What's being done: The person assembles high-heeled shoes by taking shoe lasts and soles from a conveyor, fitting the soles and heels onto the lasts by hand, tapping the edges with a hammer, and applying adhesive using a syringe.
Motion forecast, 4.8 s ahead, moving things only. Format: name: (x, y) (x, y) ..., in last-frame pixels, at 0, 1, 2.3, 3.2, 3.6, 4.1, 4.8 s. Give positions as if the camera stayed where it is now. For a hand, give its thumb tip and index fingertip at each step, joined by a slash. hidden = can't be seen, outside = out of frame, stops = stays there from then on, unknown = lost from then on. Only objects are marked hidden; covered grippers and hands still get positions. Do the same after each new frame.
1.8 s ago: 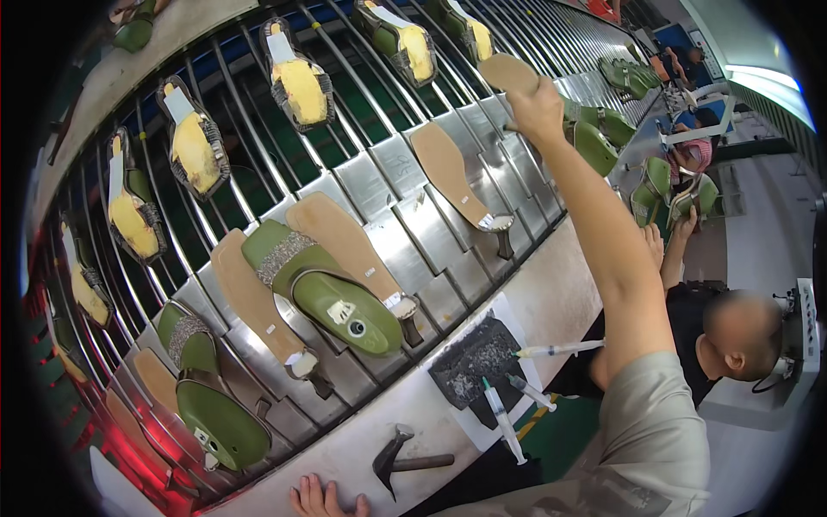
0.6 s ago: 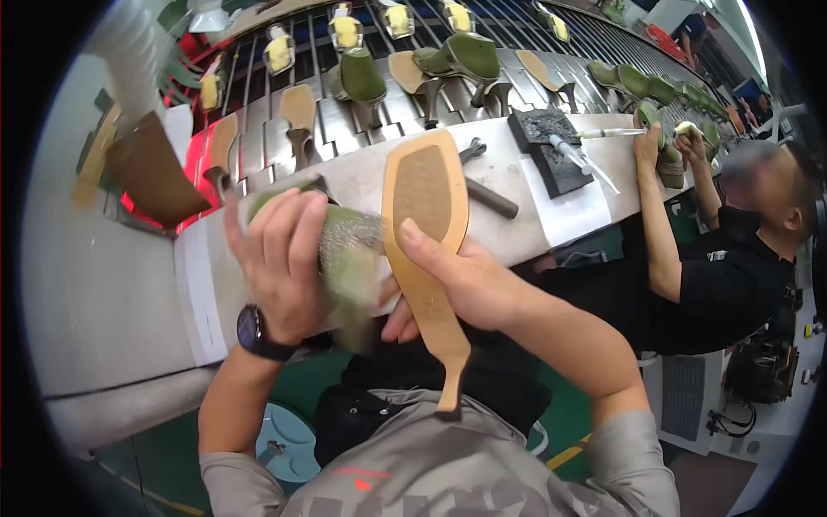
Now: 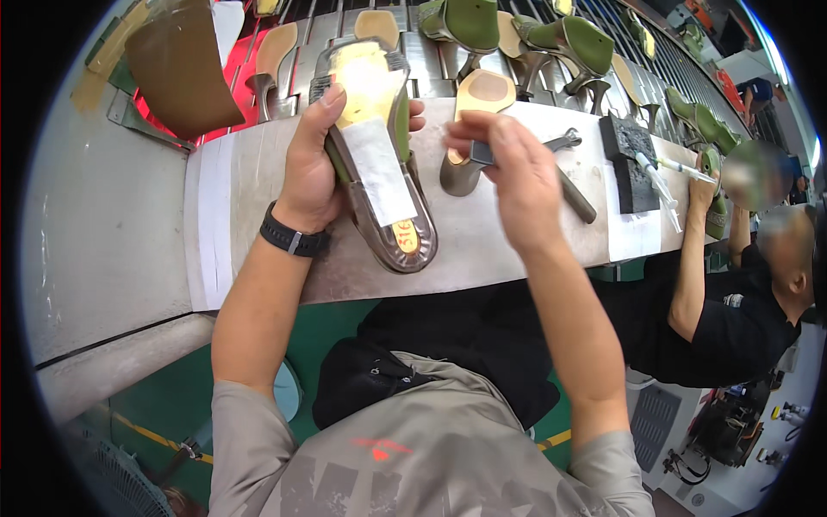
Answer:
tan sole with metallic high heel: (476, 119) (496, 268) (493, 366) (556, 358) (586, 262) (584, 258) (410, 440)
green shoe last with metallic upper: (372, 149) (364, 162) (404, 335) (549, 266) (496, 249) (495, 277) (428, 343)
left hand: (327, 77)/(397, 79) (343, 192)/(388, 100) (510, 483)/(531, 217) (569, 356)/(571, 184) (558, 48)/(590, 83) (572, 249)/(583, 84) (357, 424)/(365, 344)
right hand: (492, 119)/(462, 115) (570, 336)/(525, 292) (474, 407)/(454, 410) (527, 375)/(492, 355) (605, 233)/(537, 225) (587, 239)/(531, 229) (410, 433)/(441, 430)

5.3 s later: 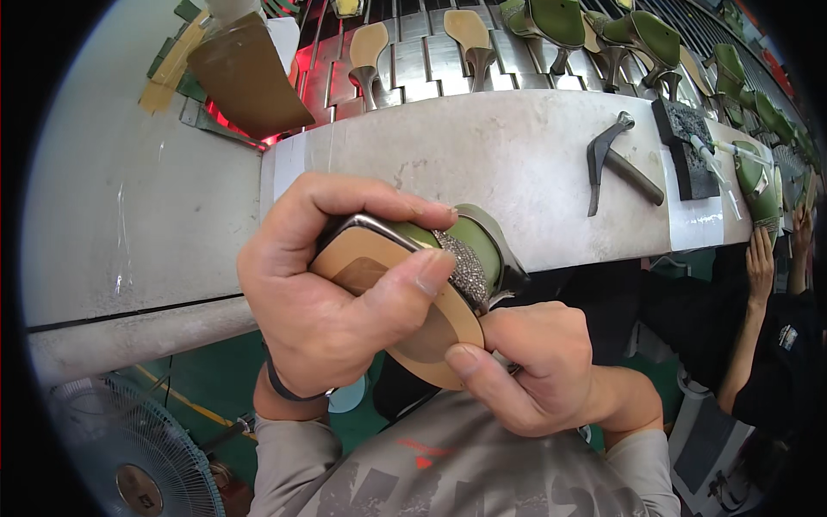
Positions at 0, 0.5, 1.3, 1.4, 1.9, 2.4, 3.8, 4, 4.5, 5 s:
tan sole with metallic high heel: (420, 330) (511, 173) (524, 180) (544, 191) (524, 214) (536, 261) (517, 232) (520, 230) (535, 222) (543, 214)
green shoe last with metallic upper: (459, 258) (464, 211) (476, 199) (490, 206) (538, 255) (496, 242) (492, 241) (496, 242) (496, 231) (502, 227)
left hand: (426, 241)/(400, 195) (474, 22)/(502, 16) (511, 24)/(542, 23) (547, 18)/(582, 29) (417, 155)/(462, 146) (506, 117)/(540, 155) (489, 137)/(542, 174) (498, 142)/(544, 175) (537, 98)/(551, 128) (551, 106)/(548, 130)
right hand: (453, 347)/(472, 352) (551, 180)/(517, 197) (536, 179)/(533, 172) (556, 152)/(565, 118) (626, 266)/(611, 236) (635, 281)/(570, 233) (539, 255)/(493, 240) (535, 248)/(497, 242) (550, 144)/(539, 181) (524, 172)/(540, 166)

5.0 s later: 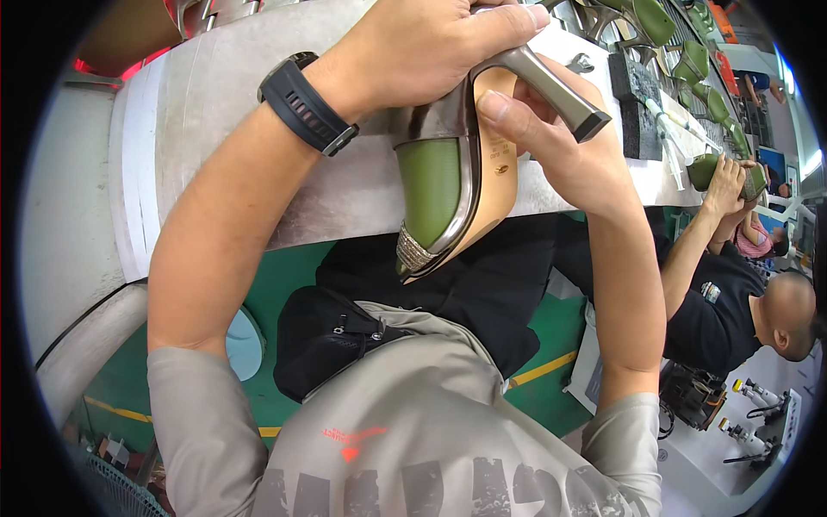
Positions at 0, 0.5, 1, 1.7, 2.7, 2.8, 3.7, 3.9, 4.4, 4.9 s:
tan sole with metallic high heel: (495, 155) (497, 159) (498, 150) (424, 179) (436, 142) (433, 142) (487, 109) (487, 111) (482, 124) (495, 112)
green shoe last with metallic upper: (433, 168) (435, 171) (444, 160) (428, 119) (448, 81) (445, 83) (466, 75) (466, 75) (476, 80) (485, 81)
cobbler's hammer: (580, 65) (580, 65) (580, 65) (580, 65) (580, 65) (580, 65) (560, 97) (571, 138) (573, 162) (562, 172)
left hand: (544, 19)/(519, 48) (556, 21)/(530, 49) outside/(464, 5) (410, 204)/(411, 99) (405, 181)/(426, 68) (404, 184)/(428, 76) (458, 116)/(467, 27) (454, 117)/(470, 29) (441, 127)/(475, 32) (442, 148)/(485, 31)
right hand: (482, 95)/(491, 92) (476, 98)/(477, 86) (475, 97)/(474, 74) (444, 166)/(446, 74) (461, 125)/(474, 44) (460, 127)/(471, 49) (569, 113)/(562, 70) (562, 124)/(566, 83) (517, 162)/(541, 112) (494, 189)/(499, 136)

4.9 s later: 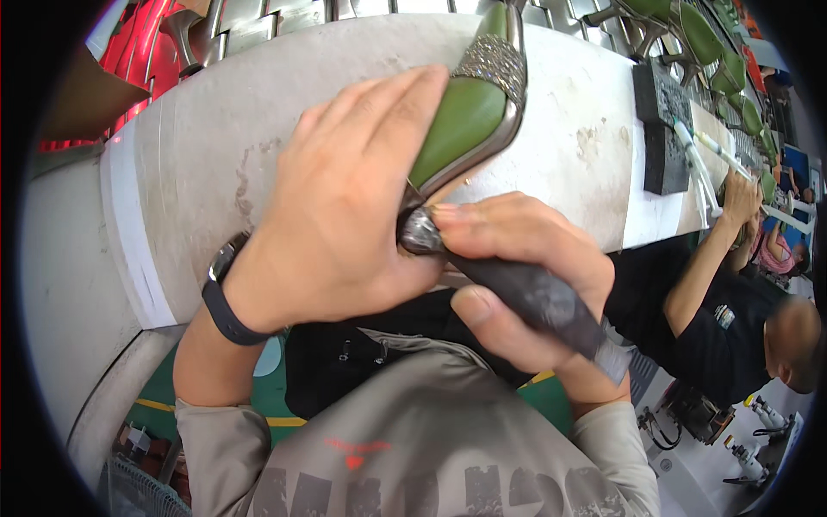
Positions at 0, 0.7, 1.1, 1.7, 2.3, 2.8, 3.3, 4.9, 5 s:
tan sole with metallic high heel: (465, 178) (452, 202) (497, 165) (504, 155) (476, 179) (447, 277) (399, 221) (649, 340) (647, 332)
green shoe last with metallic upper: (452, 136) (446, 141) (472, 136) (478, 135) (458, 134) (474, 131) (413, 135) (605, 357) (606, 349)
cobbler's hammer: (523, 291) (591, 252) (662, 162) (655, 44) (605, 223) (584, 262) (537, 291) (659, 510) outside
left hand: (407, 219)/(448, 67) (423, 217)/(465, 70) (481, 169)/(482, 32) (471, 174)/(492, 33) (452, 171)/(474, 31) (454, 172)/(464, 30) (428, 151)/(418, 74) (638, 341)/(778, 267) (639, 340)/(776, 271)
right hand: (453, 285)/(455, 231) (533, 247)/(524, 192) (638, 149)/(599, 110) (599, 19)/(568, 12) (550, 224)/(558, 167) (518, 241)/(540, 179) (485, 254)/(524, 206) (645, 516)/(698, 456) outside/(666, 481)

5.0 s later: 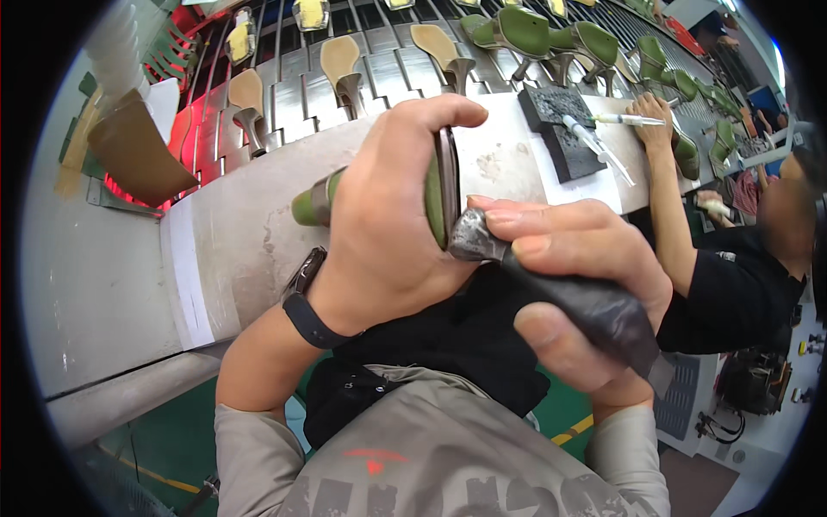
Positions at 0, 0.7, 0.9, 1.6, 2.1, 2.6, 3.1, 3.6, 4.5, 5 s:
tan sole with metallic high heel: (454, 178) (372, 207) (378, 218) (379, 220) (382, 220) (375, 219) (385, 210) (386, 225) (392, 236) (383, 217)
green shoe last with metallic upper: (434, 191) (341, 248) (343, 235) (348, 238) (349, 236) (348, 238) (350, 230) (352, 243) (356, 258) (358, 256)
cobbler's hammer: (581, 301) (549, 353) (497, 363) (478, 373) (481, 309) (485, 253) (487, 387) (490, 266) (434, 185) (418, 148)
left hand: (493, 209)/(475, 108) (456, 306)/(451, 248) (430, 292)/(391, 260) (436, 297)/(391, 263) (401, 291)/(396, 274) (405, 277)/(398, 266) (408, 269)/(403, 254) (406, 301)/(402, 285) (425, 312)/(414, 296) (423, 300)/(415, 289)
right hand: (526, 335)/(531, 248) (498, 375)/(495, 317) (455, 356)/(456, 324) (436, 370)/(437, 325) (440, 325)/(440, 282) (451, 279)/(443, 252) (453, 378)/(450, 351) (457, 288)/(449, 245) (400, 210)/(403, 208) (384, 215)/(383, 206)

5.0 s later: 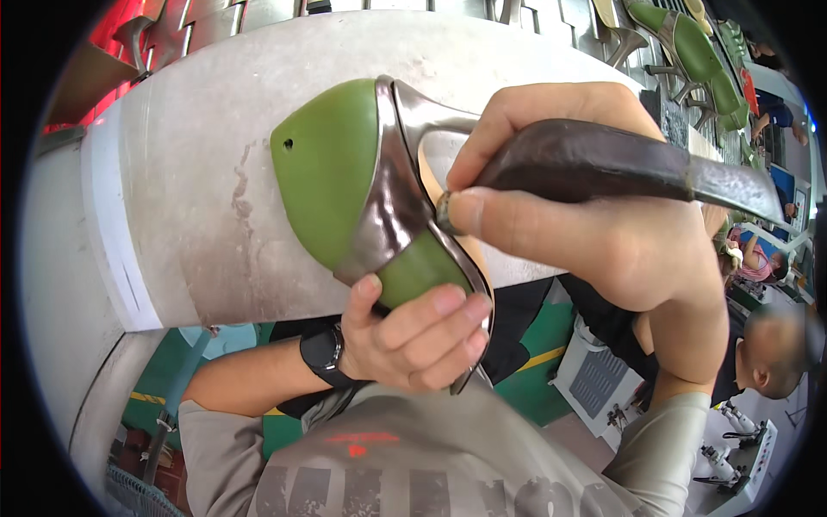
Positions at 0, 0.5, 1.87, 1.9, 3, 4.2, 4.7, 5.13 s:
tan sole with metallic high heel: (433, 181) (441, 183) (463, 186) (463, 183) (507, 255) outside outside outside
green shoe last with metallic upper: (381, 233) (404, 241) (428, 247) (426, 246) (479, 268) hidden outside outside
cobbler's hammer: (594, 162) (567, 204) (569, 158) (572, 160) (594, 324) (642, 186) stops
left hand: (465, 320)/(472, 328) (407, 244)/(415, 98) (418, 225)/(438, 96) (415, 223)/(439, 96) (482, 246)/(538, 223) (238, 104)/(314, 46) (405, 244)/(425, 180) (469, 171)/(489, 107)
right hand: (487, 245)/(483, 216) (609, 145)/(548, 165) (576, 86)/(533, 123) (601, 97)/(547, 122) (634, 321)/(601, 310) unknown

